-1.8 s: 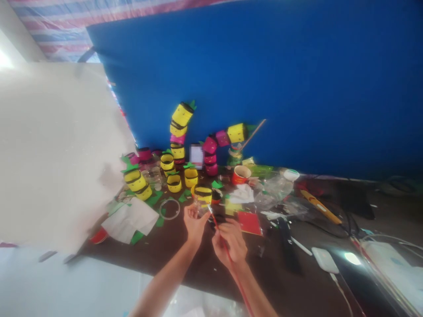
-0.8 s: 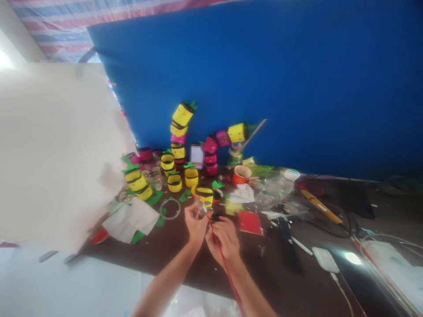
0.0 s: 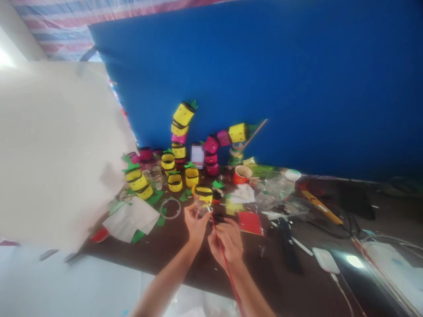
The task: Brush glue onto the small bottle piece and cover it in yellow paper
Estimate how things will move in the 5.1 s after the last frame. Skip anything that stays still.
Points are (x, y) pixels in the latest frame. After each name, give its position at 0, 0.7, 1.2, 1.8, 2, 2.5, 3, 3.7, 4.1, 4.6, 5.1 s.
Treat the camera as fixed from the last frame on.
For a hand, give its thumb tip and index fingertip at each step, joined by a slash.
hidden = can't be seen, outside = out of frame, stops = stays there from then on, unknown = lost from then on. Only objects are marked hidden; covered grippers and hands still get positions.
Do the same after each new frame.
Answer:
yellow and clear bottle piece with black rim: (203, 199) (203, 199) (203, 199) (204, 199) (203, 199) (203, 199) (203, 199) (202, 200) (180, 197) (181, 198) (185, 198)
long red paintbrush: (225, 260) (225, 261) (224, 261) (221, 260) (220, 261) (220, 261) (238, 258) (282, 268) (254, 231) (233, 197) (217, 196)
left hand: (209, 211)/(196, 206) (209, 211)/(196, 206) (210, 211)/(196, 207) (210, 211)/(195, 207) (210, 211)/(195, 206) (210, 211)/(195, 207) (209, 211)/(195, 207) (189, 205)/(200, 202) (181, 202)/(186, 194) (182, 202)/(190, 196) (184, 202)/(192, 197)
right hand: (215, 229)/(212, 235) (215, 229)/(212, 234) (214, 229)/(211, 235) (211, 228)/(208, 233) (210, 228)/(208, 232) (211, 228)/(208, 234) (225, 233)/(224, 240) (257, 229)/(257, 229) (228, 204)/(227, 203) (213, 191)/(212, 194) (206, 193)/(205, 196)

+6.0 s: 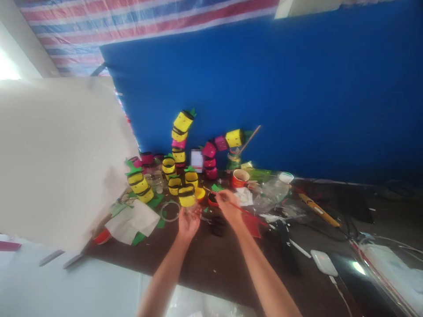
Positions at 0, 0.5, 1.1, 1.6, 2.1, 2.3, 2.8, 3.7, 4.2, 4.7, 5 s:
yellow and clear bottle piece with black rim: (188, 198) (194, 200) (196, 200) (196, 199) (197, 199) (197, 199) (197, 199) (200, 201) stops
long red paintbrush: (235, 205) (246, 244) (240, 255) (239, 255) (239, 256) (239, 256) (243, 257) stops
left hand: (187, 204)/(194, 199) (192, 206)/(202, 202) (195, 207)/(203, 203) (194, 206)/(200, 200) (194, 206)/(199, 200) (194, 207)/(201, 201) (194, 206)/(199, 200) (195, 206)/(202, 202) unknown
right hand: (218, 195)/(217, 196) (227, 222)/(225, 219) (218, 224)/(215, 223) (218, 224)/(216, 224) (218, 224)/(216, 225) (218, 225)/(215, 225) (221, 225)/(218, 226) (223, 225)/(222, 228) (221, 226)/(220, 231) stops

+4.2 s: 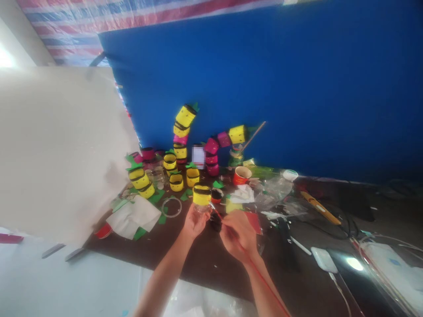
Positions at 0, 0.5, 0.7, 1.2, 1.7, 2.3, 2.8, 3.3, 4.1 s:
yellow and clear bottle piece with black rim: (202, 198) (202, 198) (202, 198) (202, 198) (197, 198) (197, 198) (190, 197) (186, 195) (184, 196)
long red paintbrush: (247, 255) (248, 256) (248, 256) (244, 256) (244, 254) (244, 255) (251, 250) (226, 187) (218, 189)
right hand: (224, 223)/(223, 228) (225, 223)/(224, 228) (224, 224)/(223, 229) (223, 223)/(221, 228) (223, 224)/(221, 225) (222, 224)/(219, 224) (226, 219)/(224, 219) (211, 187)/(207, 188) (205, 189)/(204, 192)

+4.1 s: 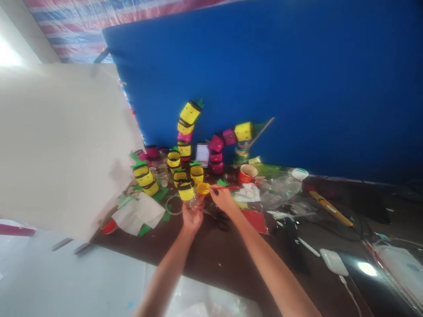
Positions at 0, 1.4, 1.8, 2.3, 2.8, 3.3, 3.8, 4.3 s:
yellow and clear bottle piece with black rim: (188, 194) (199, 197) stops
long red paintbrush: (223, 188) (250, 249) (251, 251) stops
left hand: (189, 200)/(201, 195) (202, 204)/(207, 205) (201, 203)/(207, 205) (201, 203)/(207, 205) (200, 203)/(207, 204) (201, 203)/(206, 204) (200, 203)/(204, 204) (202, 204)/(203, 206)
right hand: (210, 187)/(208, 191) (225, 220)/(222, 220) stops

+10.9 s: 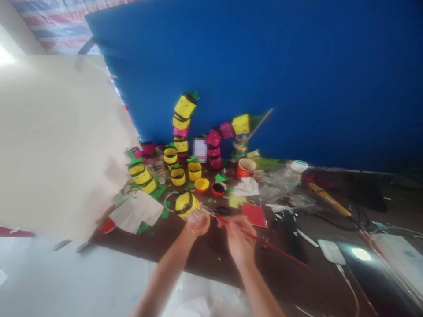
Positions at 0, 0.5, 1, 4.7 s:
long red paintbrush: (253, 237) (251, 235) (258, 237) (260, 263)

